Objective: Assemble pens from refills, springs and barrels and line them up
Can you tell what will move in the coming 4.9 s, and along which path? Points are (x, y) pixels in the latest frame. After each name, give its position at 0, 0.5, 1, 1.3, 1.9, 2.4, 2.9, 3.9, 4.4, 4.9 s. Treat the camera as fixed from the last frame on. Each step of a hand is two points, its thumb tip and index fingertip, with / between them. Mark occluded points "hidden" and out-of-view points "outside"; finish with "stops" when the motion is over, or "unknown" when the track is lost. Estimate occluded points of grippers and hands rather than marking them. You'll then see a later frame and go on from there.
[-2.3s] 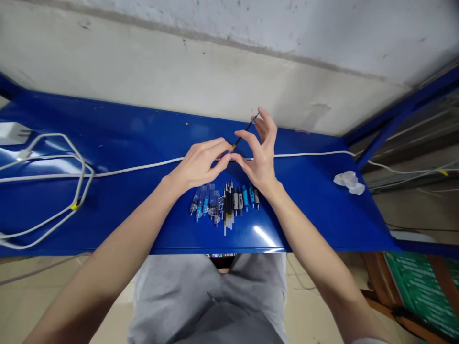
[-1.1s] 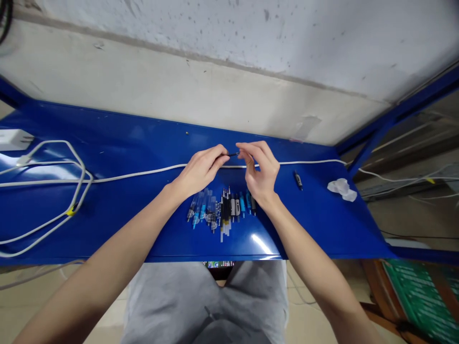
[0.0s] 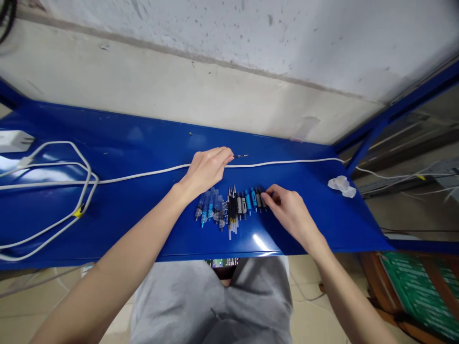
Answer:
black ink refill: (238, 157) (237, 154) (233, 151) (230, 150) (232, 151) (232, 152) (233, 152) (233, 152) (233, 152) (234, 157)
small pen spring: hidden hidden hidden hidden hidden hidden hidden (220, 206) (242, 149) (240, 155)
left hand: (229, 156)/(231, 163) (228, 155)/(229, 162) (224, 152)/(226, 158) (222, 151)/(224, 158) (224, 153)/(225, 159) (225, 153)/(225, 160) (225, 152)/(225, 160) (225, 153)/(225, 160) (226, 154)/(235, 147) (220, 158)/(234, 155)
right hand: (263, 195)/(265, 202) (265, 188)/(267, 200) (237, 162)/(237, 168) (225, 215)/(225, 206) (222, 216)/(225, 209) (222, 214)/(225, 210) (223, 212)/(224, 211) (225, 206)/(220, 210) (249, 138)/(250, 137) (240, 155)/(243, 150)

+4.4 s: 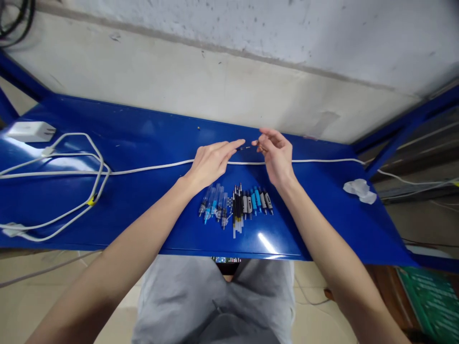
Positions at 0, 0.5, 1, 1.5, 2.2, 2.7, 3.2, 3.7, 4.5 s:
left hand: (235, 150)/(245, 143) (229, 154)/(243, 152) (227, 156)/(244, 153) (234, 155)/(245, 153) (242, 158)/(244, 159) stops
right hand: (261, 134)/(261, 133) (250, 151)/(253, 147) (249, 151)/(248, 151) (243, 155)/(250, 154) (245, 154)/(247, 161) stops

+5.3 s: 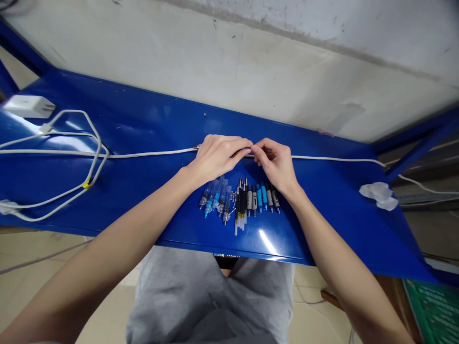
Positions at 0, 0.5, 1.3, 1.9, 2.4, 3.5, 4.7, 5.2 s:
clear pen barrel with grey clicker: (199, 146) (198, 148) (198, 149) (198, 148) (197, 145) (197, 144) (229, 149) (228, 147)
grey pen grip section: (275, 199) (275, 199) (275, 199) (275, 199) (275, 199) (332, 135) (263, 140) (263, 137)
right hand: (251, 146)/(253, 158) (251, 145)/(253, 155) (250, 146)/(255, 151) (251, 147)/(253, 152) (256, 142)/(254, 148) (368, 119)/(317, 136) (279, 128)/(263, 138) (271, 132)/(267, 134)

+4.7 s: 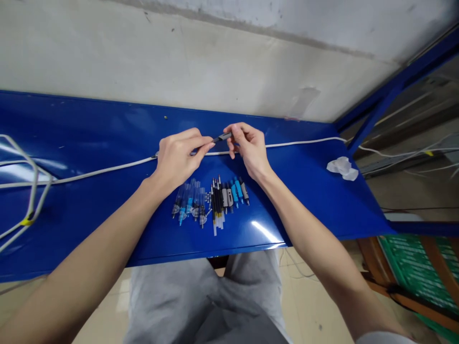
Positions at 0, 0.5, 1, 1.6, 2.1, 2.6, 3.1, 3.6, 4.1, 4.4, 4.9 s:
clear pen barrel with grey clicker: (194, 151) (192, 150) (192, 148) (195, 148) (205, 147) (203, 147) (183, 142) (206, 135) (205, 136) (205, 133) (204, 132)
grey pen grip section: (224, 137) (224, 133) (219, 138) (220, 140) (217, 144) (219, 146) (218, 145) (226, 133) (228, 134) (225, 132) (224, 133)
left hand: (214, 144)/(215, 144) (212, 141)/(215, 141) (211, 141)/(212, 142) (216, 143)/(212, 145) (208, 152)/(220, 125) (207, 156)/(222, 117) (205, 159)/(226, 123) (204, 132)/(204, 134) (212, 138)/(207, 131) (204, 131)/(204, 137) (203, 131)/(201, 137)
right hand: (234, 123)/(225, 134) (229, 127)/(228, 130) (222, 134)/(224, 133) (223, 129)/(224, 139) (213, 147)/(205, 140) (211, 148)/(203, 147) (216, 134)/(221, 153) (231, 124)/(231, 129) (232, 121)/(233, 132) (228, 127)/(232, 128) (231, 125)/(231, 138)

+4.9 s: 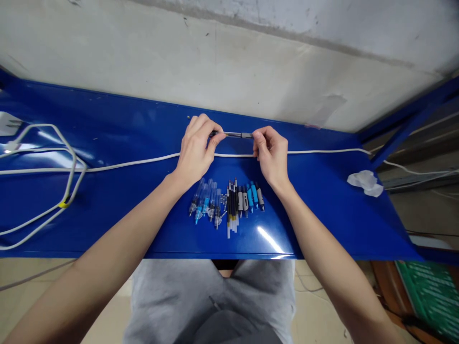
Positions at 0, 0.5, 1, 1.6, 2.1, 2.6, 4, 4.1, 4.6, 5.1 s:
clear pen barrel with grey clicker: (227, 134) (227, 132) (233, 132) (234, 132) (233, 133) (228, 140) (221, 162) stops
grey pen grip section: (247, 136) (250, 134) (260, 132) (261, 130) (258, 132) (251, 143) (243, 165) stops
clear pen barrel with dark clicker: (195, 199) (195, 199) (195, 199) (195, 199) (195, 199) (195, 199) (195, 199) (195, 199) (193, 194) (187, 184)
left hand: (226, 132)/(223, 138) (229, 134)/(226, 132) (223, 131)/(218, 137) (224, 131)/(224, 139) (222, 130)/(215, 142) (217, 144)/(217, 146) (203, 172)/(199, 183) (200, 181)/(201, 181) (202, 181)/(204, 177) (194, 177)/(196, 173)
right hand: (255, 129)/(252, 141) (257, 127)/(255, 141) (261, 128)/(259, 131) (266, 124)/(261, 128) (261, 126)/(259, 130) (252, 146)/(252, 143) (232, 230)/(236, 187) (232, 250)/(235, 186) (232, 238)/(227, 174) (235, 227)/(227, 178)

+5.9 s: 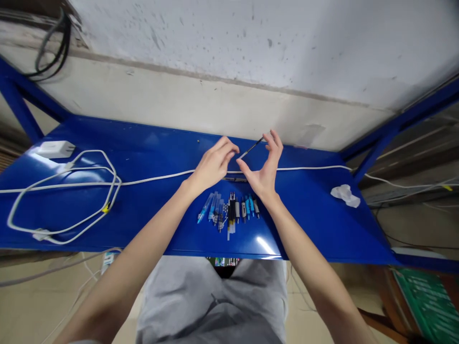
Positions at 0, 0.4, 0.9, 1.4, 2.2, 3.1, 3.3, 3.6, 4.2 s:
black ink refill: (251, 149) (251, 150) (250, 152) (252, 154) (242, 162) (239, 165) (239, 165) (242, 164) (239, 162)
clear pen barrel with dark clicker: (232, 156) (236, 166) (233, 168) (231, 171) (228, 168) hidden hidden hidden hidden
left hand: (232, 152)/(240, 155) (235, 165)/(245, 164) (237, 167)/(242, 167) (239, 168)/(245, 164) (239, 166)/(242, 164) (235, 164)/(238, 165) (236, 165)/(238, 165) (238, 168)/(242, 162) (232, 165)/(234, 168)
right hand: (240, 159)/(265, 131) (239, 164)/(247, 147) (241, 164)/(247, 148) (243, 164)/(247, 151) (253, 158)/(254, 152) (244, 161)/(247, 174) (244, 161)/(250, 178) (243, 162)/(244, 174) (230, 176)/(242, 187)

